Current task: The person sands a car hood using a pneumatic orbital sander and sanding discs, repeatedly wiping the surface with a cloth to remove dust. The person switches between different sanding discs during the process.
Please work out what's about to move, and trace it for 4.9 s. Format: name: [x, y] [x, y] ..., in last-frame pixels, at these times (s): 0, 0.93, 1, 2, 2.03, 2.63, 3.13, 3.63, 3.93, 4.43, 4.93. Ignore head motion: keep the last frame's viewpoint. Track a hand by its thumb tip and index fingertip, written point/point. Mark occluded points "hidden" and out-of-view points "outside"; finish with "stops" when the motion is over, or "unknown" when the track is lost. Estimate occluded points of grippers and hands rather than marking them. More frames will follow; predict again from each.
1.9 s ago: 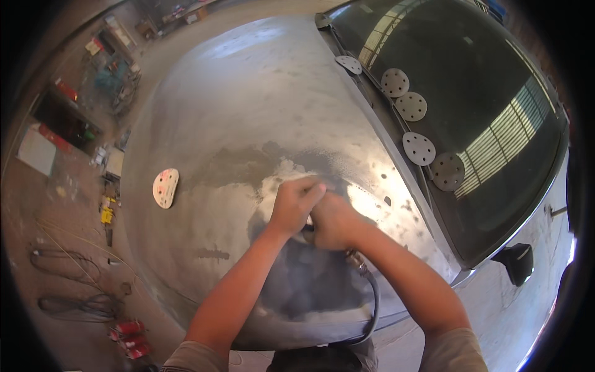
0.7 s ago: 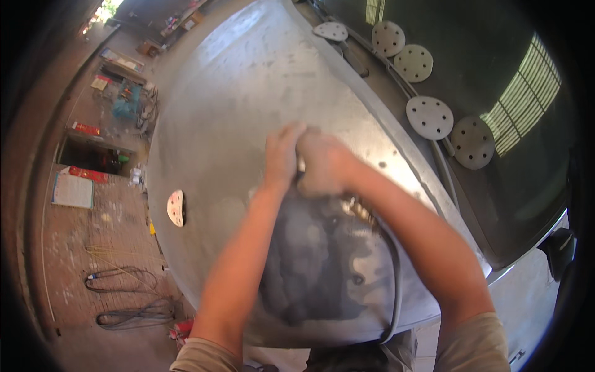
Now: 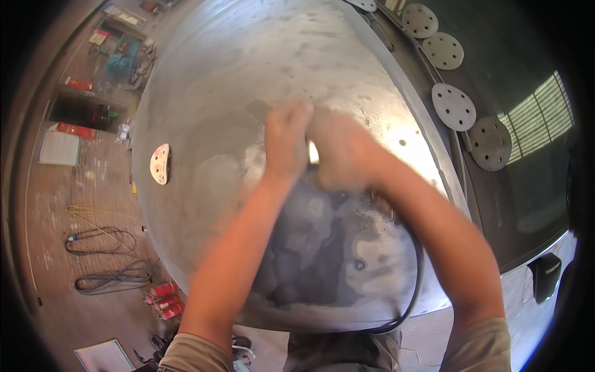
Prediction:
pneumatic orbital sander with air hose: [323, 156] [316, 147] [321, 172] [319, 153] [323, 163] [328, 167] [326, 153] [340, 168] [348, 243] [371, 301] [390, 297]
left hand: [307, 107]/[313, 122] [305, 105]/[308, 119] [308, 124]/[310, 137] [305, 111]/[309, 124] [310, 123]/[313, 136] [308, 117]/[317, 132] [307, 107]/[310, 118] [329, 124]/[329, 140] [338, 197]/[336, 208] [374, 271]/[375, 268] [399, 264]/[402, 265]
right hand: [316, 163]/[309, 145] [306, 164]/[300, 139] [313, 182]/[307, 158] [308, 172]/[299, 135] [315, 185]/[306, 149] [316, 179]/[306, 146] [311, 169]/[301, 135] [329, 186]/[325, 156] [337, 250]/[330, 228] [363, 315]/[358, 303] [379, 306]/[375, 290]

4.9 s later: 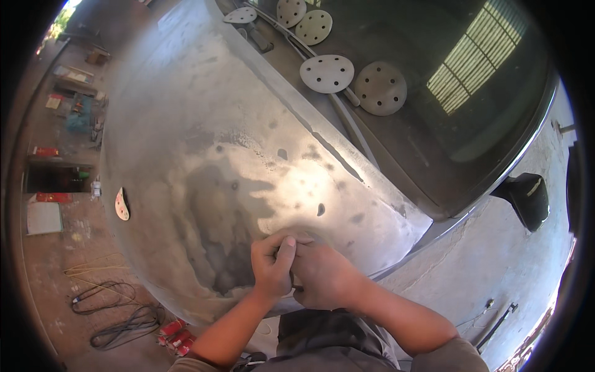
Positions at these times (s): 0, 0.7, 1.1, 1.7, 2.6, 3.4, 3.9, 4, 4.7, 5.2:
pneumatic orbital sander with air hose: [301, 264] [281, 254] [285, 253] [278, 196] [293, 244] [290, 232] [305, 222] [300, 228] [244, 240] [248, 285]
left hand: [291, 229]/[304, 231] [267, 226]/[273, 218] [166, 278]/[160, 268] [170, 270]/[157, 260] [170, 270]/[158, 260] [170, 270]/[157, 261] [171, 269]/[157, 260] [170, 270]/[157, 261] [196, 262]/[173, 234] [231, 271]/[237, 263]
right hand: [297, 275]/[287, 260] [275, 258]/[267, 234] [278, 249]/[286, 230] [269, 198]/[285, 182] [285, 237]/[295, 222] [283, 232]/[292, 217] [297, 221]/[309, 209] [292, 225]/[303, 213] [244, 247]/[238, 230] [258, 280]/[260, 276]

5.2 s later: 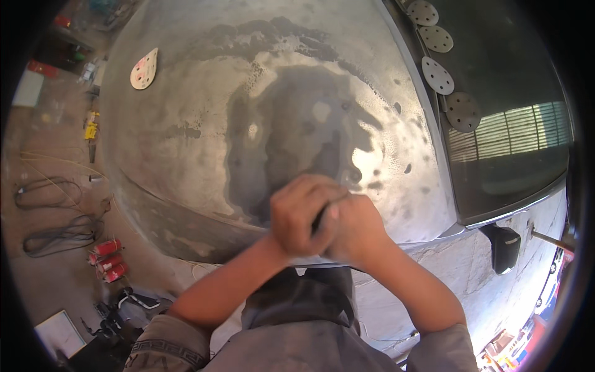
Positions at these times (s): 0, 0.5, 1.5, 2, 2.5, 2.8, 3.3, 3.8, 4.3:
pneumatic orbital sander with air hose: [324, 218] [322, 179] [333, 101] [298, 88] [296, 104] [290, 186] [296, 142] [305, 144] [286, 197]
left hand: [339, 191]/[338, 185] [319, 136]/[326, 133] [336, 74]/[340, 78] [295, 53]/[301, 53] [293, 72]/[296, 75] [287, 153]/[294, 148] [291, 115]/[295, 112] [298, 121]/[303, 121] [285, 171]/[289, 166]
right hand: [322, 216]/[326, 212] [317, 169]/[318, 167] [326, 115]/[334, 111] [293, 95]/[299, 91] [292, 112]/[299, 106] [291, 178]/[292, 159] [296, 145]/[295, 125] [302, 154]/[305, 136] [283, 188]/[291, 171]

